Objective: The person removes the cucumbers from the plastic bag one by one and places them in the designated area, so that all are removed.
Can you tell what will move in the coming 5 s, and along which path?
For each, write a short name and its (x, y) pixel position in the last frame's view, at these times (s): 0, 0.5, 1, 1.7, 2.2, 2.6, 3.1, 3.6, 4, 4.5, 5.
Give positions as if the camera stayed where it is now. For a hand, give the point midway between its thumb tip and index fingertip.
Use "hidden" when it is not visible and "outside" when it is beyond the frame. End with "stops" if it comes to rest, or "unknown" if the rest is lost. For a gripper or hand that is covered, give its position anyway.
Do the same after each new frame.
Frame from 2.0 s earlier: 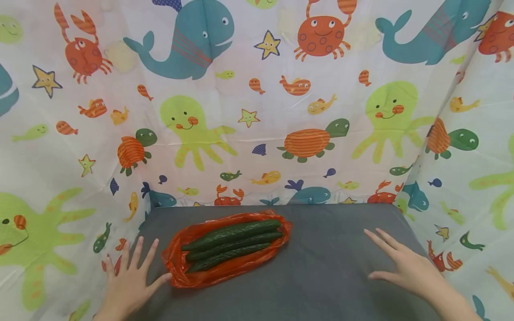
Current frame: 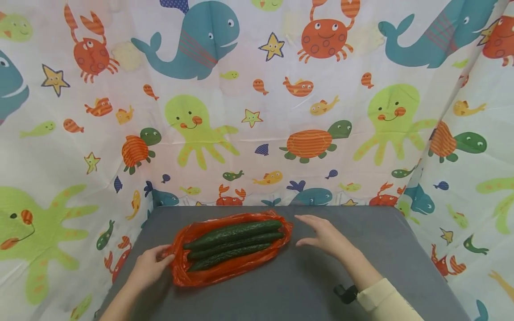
straight green cucumber: (233, 235) (233, 235) (233, 235) (233, 235) (233, 235) (234, 233) (235, 229) (243, 217) (260, 210) (287, 205) (317, 200)
right hand: (297, 230) (279, 226) (261, 224) (258, 225) (257, 227) (259, 225) (264, 218) (275, 209) (290, 205) (315, 202) (342, 201)

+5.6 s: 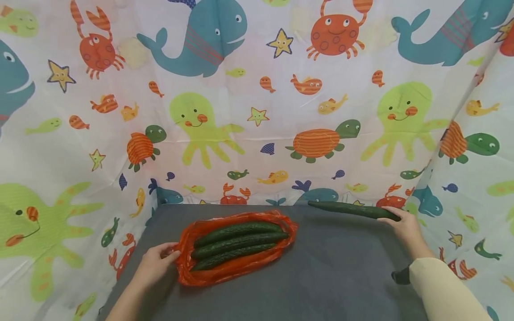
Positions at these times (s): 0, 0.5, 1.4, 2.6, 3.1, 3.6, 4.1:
straight green cucumber: (355, 210) (349, 223) stops
right hand: (379, 212) (373, 222) (371, 220) (348, 202) (332, 199) (305, 201) (283, 212)

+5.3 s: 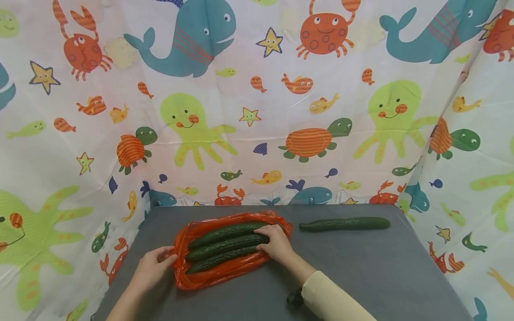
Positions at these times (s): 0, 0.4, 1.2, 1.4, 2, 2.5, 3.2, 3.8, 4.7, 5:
slender green cucumber: (234, 243) (233, 244) (233, 233) (232, 230) (247, 219) (273, 213) (319, 215) (344, 228) (348, 233) (348, 232)
right hand: (256, 237) (253, 239) (254, 227) (256, 224) (274, 213) (299, 210) (344, 214) (364, 228) stops

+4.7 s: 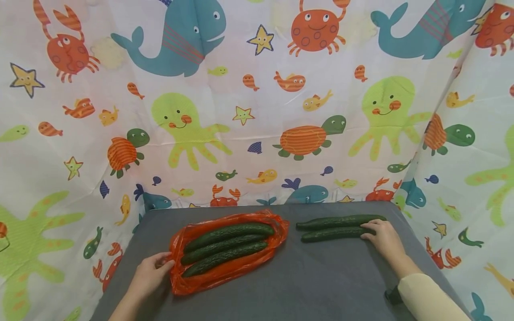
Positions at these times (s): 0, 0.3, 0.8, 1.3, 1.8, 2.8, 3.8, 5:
curved smooth green cucumber: (229, 232) (229, 232) (229, 232) (229, 232) (229, 232) (229, 232) (226, 229) (278, 210)
right hand: (361, 230) (361, 228) (359, 226) (331, 210) (290, 207) (256, 226) (253, 220) (308, 208)

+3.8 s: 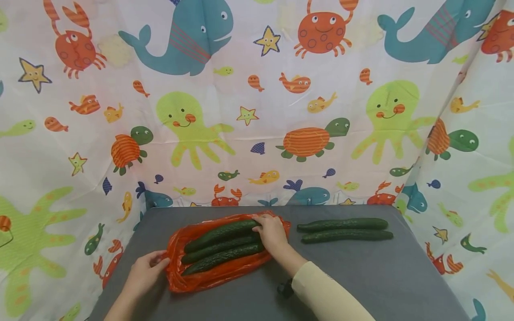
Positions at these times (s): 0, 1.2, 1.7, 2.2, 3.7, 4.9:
curved smooth green cucumber: (227, 229) (281, 211) (321, 223) (342, 238) (354, 245) (354, 245)
right hand: (255, 221) (310, 209) (349, 224) (369, 237) (335, 218) (252, 243)

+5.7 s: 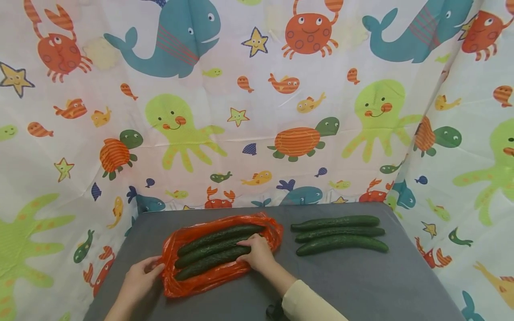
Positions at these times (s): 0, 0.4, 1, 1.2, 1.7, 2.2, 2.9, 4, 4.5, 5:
bumpy dark green cucumber: (217, 259) (217, 255) (230, 243) (241, 237) (285, 235) (326, 247) (342, 253) stops
right hand: (239, 250) (239, 246) (259, 233) (269, 230) (311, 231) (349, 243) (363, 251) (331, 222) (282, 222) (249, 233)

